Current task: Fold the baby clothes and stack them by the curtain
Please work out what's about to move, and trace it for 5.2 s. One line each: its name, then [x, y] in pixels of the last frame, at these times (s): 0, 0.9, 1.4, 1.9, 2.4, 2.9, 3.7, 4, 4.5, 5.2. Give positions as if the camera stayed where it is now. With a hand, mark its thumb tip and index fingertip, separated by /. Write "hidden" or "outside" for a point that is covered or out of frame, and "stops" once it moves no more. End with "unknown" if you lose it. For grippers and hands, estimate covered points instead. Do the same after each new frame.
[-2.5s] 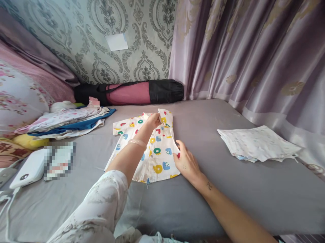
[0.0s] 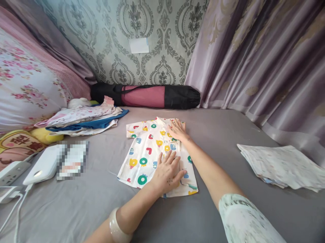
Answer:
left hand: [186, 172]/[183, 158] [180, 170]/[175, 156] [180, 169]/[175, 156] [180, 170]/[175, 156] [179, 171]/[175, 157] [170, 161]/[167, 149] [163, 154]/[162, 146] [160, 152]/[158, 145] [151, 147]/[150, 142] [139, 148]/[138, 142]
right hand: [168, 125]/[170, 121] [159, 125]/[158, 119] [158, 123]/[158, 120] [164, 121]/[164, 117] [172, 122]/[174, 119] [171, 138]/[175, 130] [175, 157]/[178, 145] [171, 168]/[176, 154] [156, 169]/[159, 160] [164, 129]/[167, 128]

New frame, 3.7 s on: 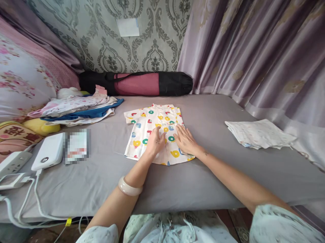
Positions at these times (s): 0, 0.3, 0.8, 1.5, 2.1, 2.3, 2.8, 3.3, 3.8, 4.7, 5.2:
white baby shirt with colorful letters: [158, 134] [158, 134] [158, 134] [158, 134] [158, 135] [157, 134] [158, 134] [158, 136] [166, 134] [167, 132] [167, 132]
left hand: [164, 133]/[162, 128] [160, 132]/[158, 127] [151, 129]/[150, 124] [141, 130]/[139, 126] [133, 132]/[132, 133] [133, 131]/[133, 134] [133, 131]/[133, 134] [140, 132]/[141, 132] [155, 128]/[153, 131] [162, 137]/[157, 129] [164, 140]/[158, 130]
right hand: [174, 135]/[175, 126] [172, 144]/[174, 134] [159, 145]/[160, 139] [162, 113]/[164, 113] [153, 110]/[154, 110] [134, 113]/[134, 116] [127, 120]/[127, 116] [147, 104]/[145, 102] [161, 111]/[162, 108] [147, 113]/[149, 108] [147, 113]/[149, 108]

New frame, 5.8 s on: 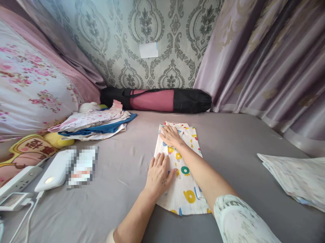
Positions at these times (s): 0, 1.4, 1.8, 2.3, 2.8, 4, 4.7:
left hand: [174, 170]/[169, 157] [181, 176]/[168, 156] [183, 179]/[171, 158] [182, 178]/[168, 156] [167, 178]/[166, 164] [158, 205]/[165, 196] [152, 183]/[156, 180]
right hand: [160, 134]/[162, 127] [171, 128]/[180, 123] [174, 129]/[183, 125] [166, 139]/[169, 132] [180, 164]/[179, 149] [206, 213]/[197, 199] [212, 191]/[201, 187]

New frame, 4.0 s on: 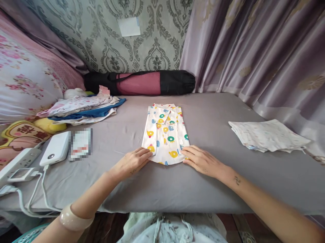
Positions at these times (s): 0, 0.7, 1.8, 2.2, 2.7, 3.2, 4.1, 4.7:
white baby shirt with colorful letters: [166, 134] [165, 134] [165, 125] stops
left hand: [149, 160]/[155, 156] [144, 148]/[147, 147] [153, 137]/[154, 129] [162, 145]/[163, 133] [161, 139]/[164, 133] [164, 136]/[164, 128] [164, 140]/[162, 130] [165, 146]/[165, 141]
right hand: [185, 161]/[180, 155] [191, 149]/[183, 147] [178, 136]/[175, 130] [169, 147]/[161, 138] [169, 140]/[161, 134] [167, 136]/[163, 127] [167, 140]/[164, 130] [168, 144]/[164, 134]

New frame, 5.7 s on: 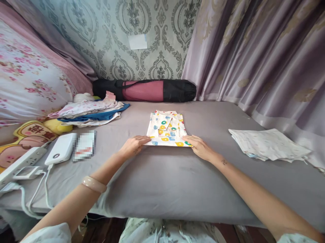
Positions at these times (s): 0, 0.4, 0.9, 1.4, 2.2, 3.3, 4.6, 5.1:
white baby shirt with colorful letters: [167, 130] [170, 147] [168, 131] stops
left hand: [143, 144]/[153, 141] [142, 164]/[150, 160] [148, 125]/[149, 126] [151, 124]/[151, 125] [151, 126]/[151, 127] [165, 128]/[165, 124] [159, 131]/[156, 125] [154, 130]/[153, 125]
right hand: [195, 146]/[180, 138] [207, 167]/[188, 159] [187, 124]/[190, 130] [182, 124]/[183, 126] [183, 127]/[182, 125] [168, 128]/[166, 123] [162, 130]/[164, 123] [159, 129]/[159, 123]

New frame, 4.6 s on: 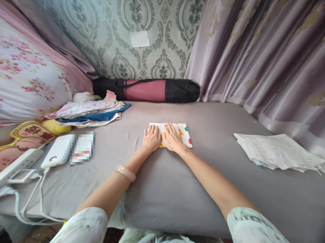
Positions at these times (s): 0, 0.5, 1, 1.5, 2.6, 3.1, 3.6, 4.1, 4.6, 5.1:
white baby shirt with colorful letters: [169, 136] [169, 136] [169, 136] [169, 136] [169, 136] [169, 136] [170, 134] [172, 122] [171, 133] [171, 134]
left hand: [160, 134]/[157, 127] [155, 132]/[154, 127] [149, 128]/[151, 126] [145, 127]/[147, 125] [162, 133]/[158, 126] [160, 126]/[160, 124] [158, 128]/[157, 126] [160, 113]/[161, 110] [149, 141]/[161, 138] [160, 129]/[164, 126]
right hand: [164, 133]/[165, 125] [160, 132]/[161, 125] [155, 131]/[156, 124] [148, 133]/[149, 125] [176, 131]/[179, 125] [178, 126]/[176, 125] [180, 129]/[178, 127] [187, 117]/[184, 116] [190, 143]/[179, 141] [179, 129]/[174, 125]

